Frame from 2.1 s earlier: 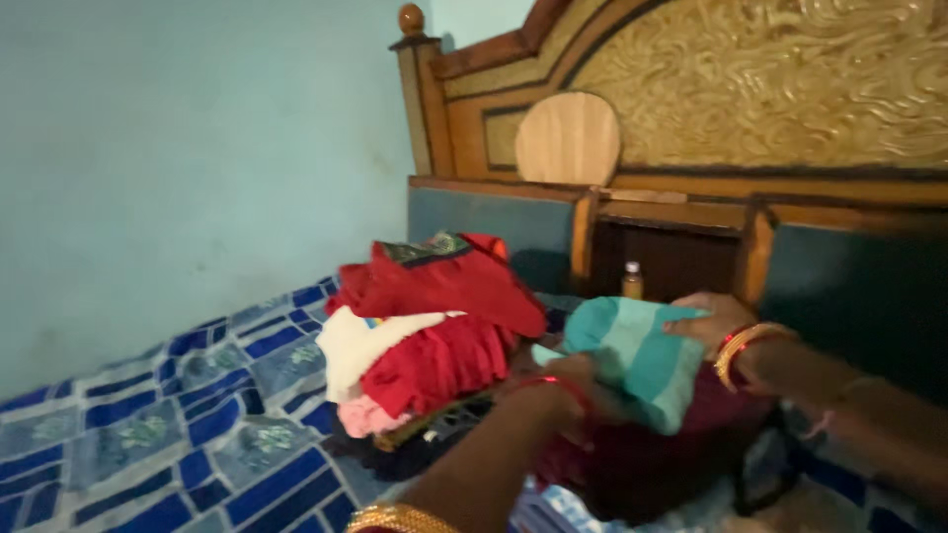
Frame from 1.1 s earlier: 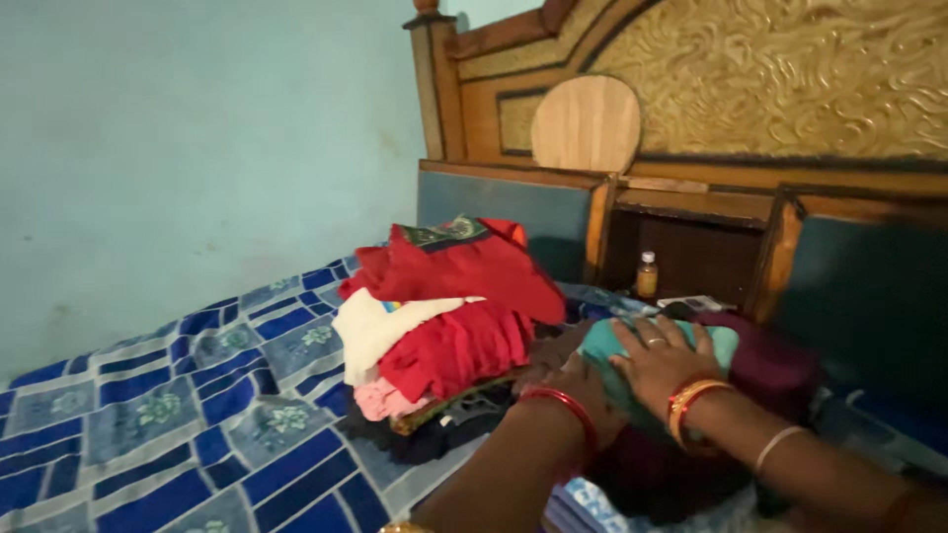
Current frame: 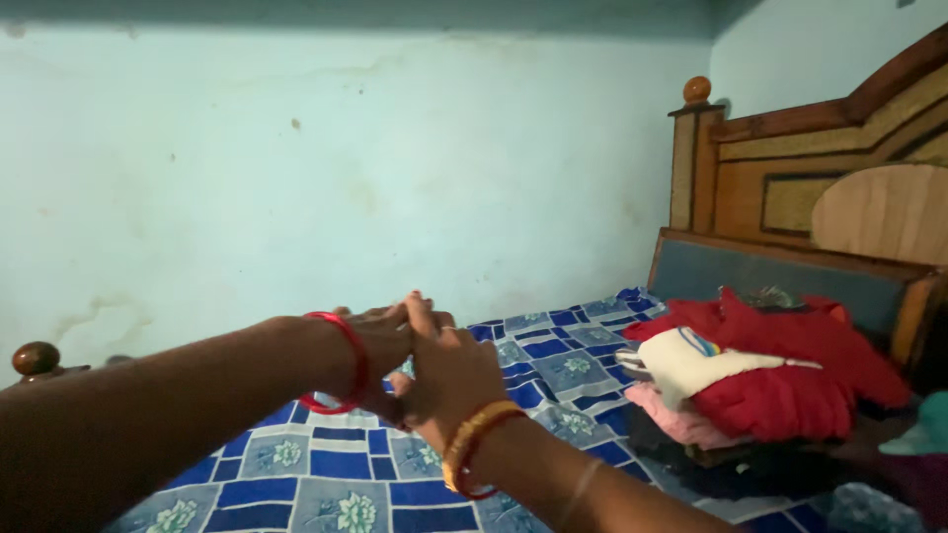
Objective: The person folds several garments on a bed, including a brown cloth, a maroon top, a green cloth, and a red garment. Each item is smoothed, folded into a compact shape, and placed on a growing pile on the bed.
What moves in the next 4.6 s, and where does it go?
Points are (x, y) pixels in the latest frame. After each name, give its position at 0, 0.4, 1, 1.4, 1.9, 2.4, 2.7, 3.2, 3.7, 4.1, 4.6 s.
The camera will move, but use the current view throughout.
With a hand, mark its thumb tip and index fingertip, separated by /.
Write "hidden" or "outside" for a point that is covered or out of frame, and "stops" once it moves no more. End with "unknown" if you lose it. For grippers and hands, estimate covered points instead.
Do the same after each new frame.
maroon trousers with navy patch: hidden hidden outside outside outside outside outside (112, 478) (331, 440) (416, 369) (452, 322)
left hand: (399, 434)/(433, 353) (309, 428)/(310, 349) outside outside outside outside (3, 353)/(34, 330) (133, 154)/(168, 133) (253, 347)/(229, 318) (323, 238)/(300, 253) (327, 173)/(295, 198)
right hand: (393, 388)/(417, 292) (310, 389)/(310, 309) outside outside outside outside outside/(26, 362) (208, 408)/(201, 395) (441, 345)/(445, 336) (521, 220)/(514, 219) (534, 186)/(536, 173)

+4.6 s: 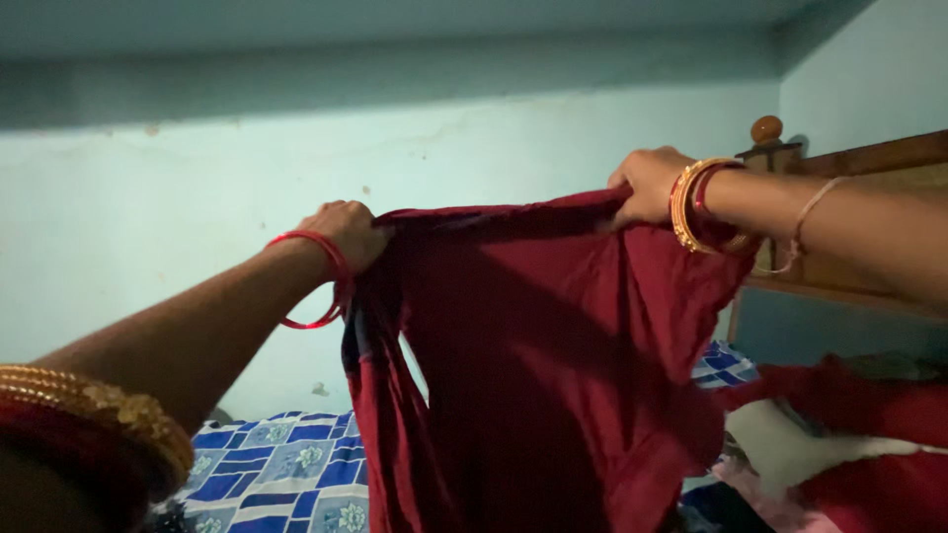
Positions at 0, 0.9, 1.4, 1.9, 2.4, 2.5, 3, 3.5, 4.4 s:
maroon trousers with navy patch: (526, 378) (452, 396) (508, 509) (493, 517) (492, 523) (490, 529) outside outside outside
left hand: (399, 226)/(370, 251) (443, 269)/(435, 249) (483, 524)/(489, 505) outside outside outside outside (426, 490)/(427, 418) outside
right hand: (611, 228)/(612, 214) (535, 336)/(523, 357) (599, 496)/(611, 472) outside outside outside outside outside outside

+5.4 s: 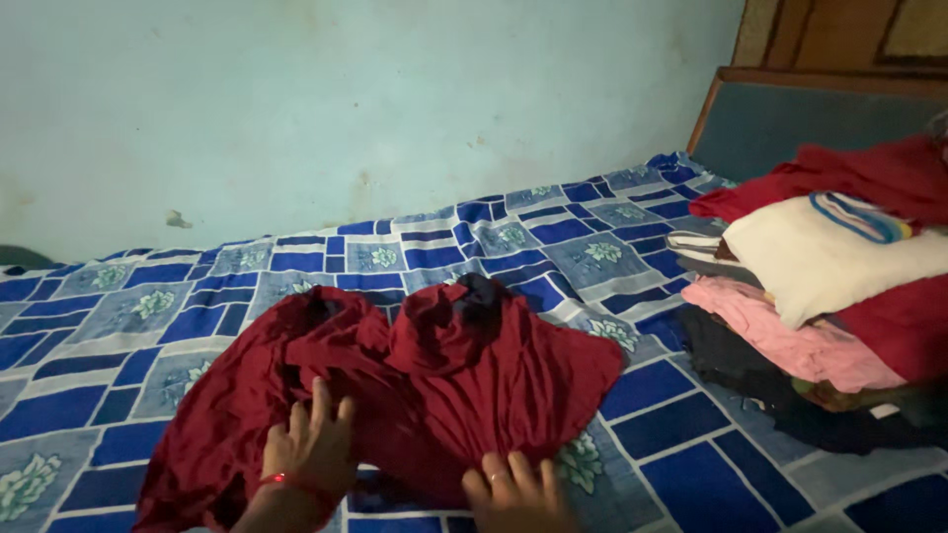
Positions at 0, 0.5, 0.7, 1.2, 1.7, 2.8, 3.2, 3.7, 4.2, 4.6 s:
maroon trousers with navy patch: (393, 400) (372, 364) (415, 330) outside outside outside outside outside hidden hidden
left hand: (352, 453)/(347, 395) (337, 300)/(323, 300) (315, 236)/(294, 246) outside outside outside unknown
right hand: (473, 489)/(477, 468) (526, 307)/(516, 284) (540, 182)/(534, 159) outside unknown

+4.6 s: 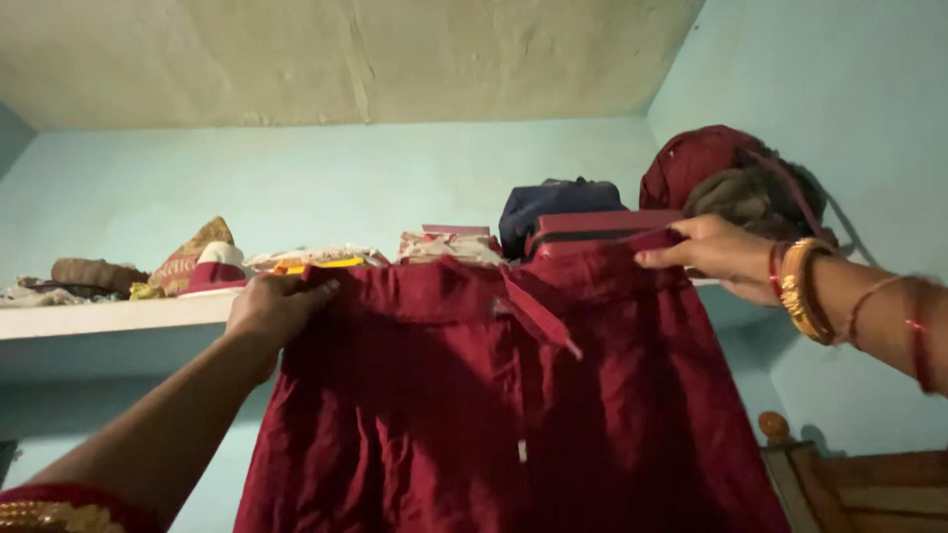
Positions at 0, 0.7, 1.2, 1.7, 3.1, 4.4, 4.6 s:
maroon trousers with navy patch: (511, 422) (514, 414) (527, 423) (490, 389) (523, 380) (497, 468) (509, 519)
left hand: (336, 287)/(328, 292) (438, 278)/(439, 287) (503, 246)/(460, 232) (470, 244)/(473, 220) (427, 183)/(408, 167) (451, 320)/(432, 295) (469, 394)/(446, 369)
right hand: (641, 258)/(648, 243) (543, 285)/(547, 285) (506, 226)/(495, 241) (530, 237)/(531, 250) (528, 173)/(552, 181) (554, 335)/(546, 319) (579, 404)/(577, 399)

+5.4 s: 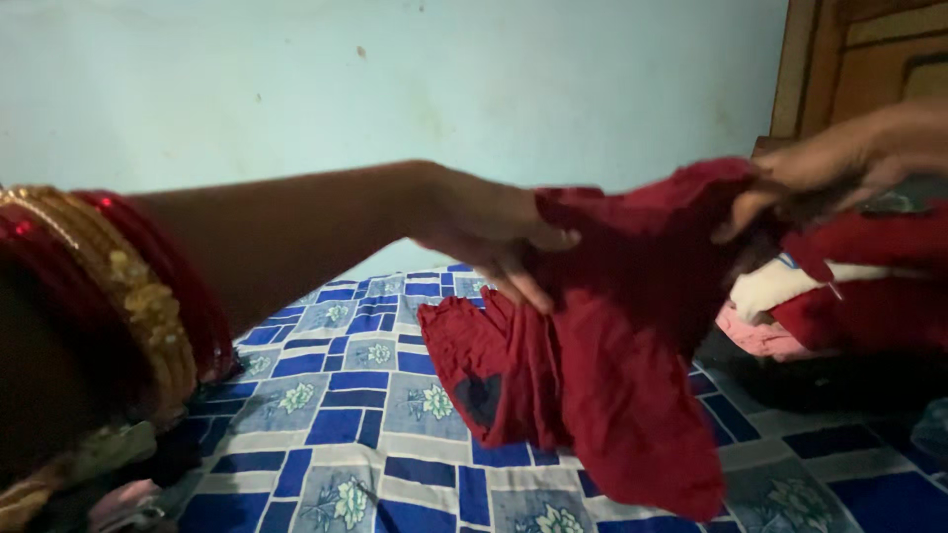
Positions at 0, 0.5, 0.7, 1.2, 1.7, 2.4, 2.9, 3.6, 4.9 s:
maroon trousers with navy patch: (607, 341) (604, 422) (590, 416) (570, 424) (540, 413) (540, 422) (527, 406) (506, 393) (562, 403)
left hand: (579, 237)/(572, 239) (561, 350)/(550, 372) (521, 357)/(515, 361) (527, 426)/(497, 388) (591, 480)/(550, 421) outside/(586, 469) (557, 496)/(554, 461) (485, 406)/(450, 402) (541, 381)/(526, 385)
right hand: (626, 270)/(623, 258) (606, 333)/(613, 319) (599, 336)/(614, 330) (575, 410)/(576, 372) (584, 457)/(575, 411) (661, 506)/(618, 483) (623, 503)/(611, 492) (530, 407)/(538, 386) (568, 364)/(576, 359)

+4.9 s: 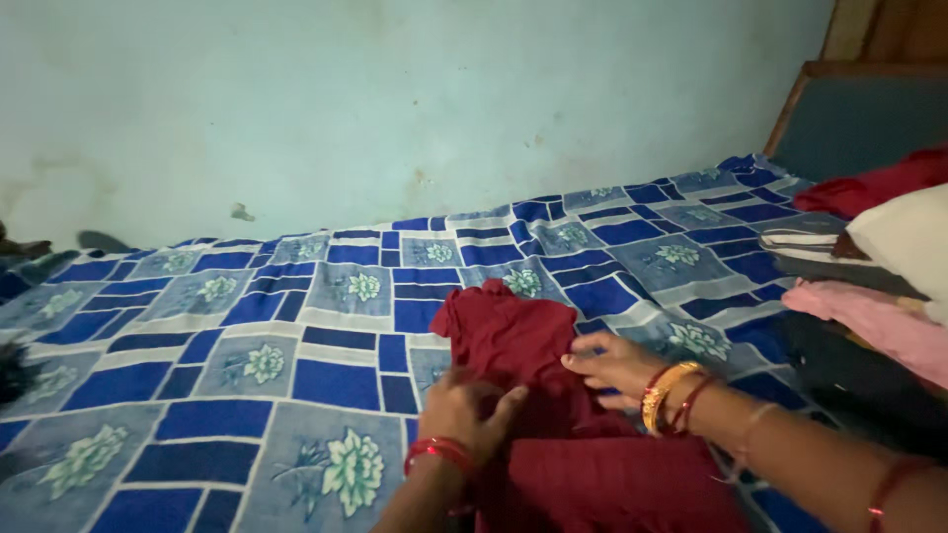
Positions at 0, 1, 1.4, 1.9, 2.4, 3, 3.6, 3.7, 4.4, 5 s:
maroon trousers with navy patch: (555, 429) (541, 456) (529, 460) (543, 469) (532, 412) (535, 427) (535, 464) (536, 462) (528, 436) (519, 399)
left hand: (524, 398)/(498, 399) (500, 478)/(418, 425) (497, 479)/(423, 445) (494, 420)/(488, 382) (478, 302)/(456, 240) (539, 487)/(503, 450) outside outside (459, 517)/(459, 532) (385, 366)/(398, 385)
right hand: (565, 364)/(573, 351) (601, 476)/(595, 379) (577, 470)/(616, 380) (543, 446)/(500, 356) (523, 266)/(513, 237) (565, 477)/(539, 425) (653, 532)/(686, 470) (667, 518)/(712, 481) outside/(654, 512) (633, 403)/(601, 366)

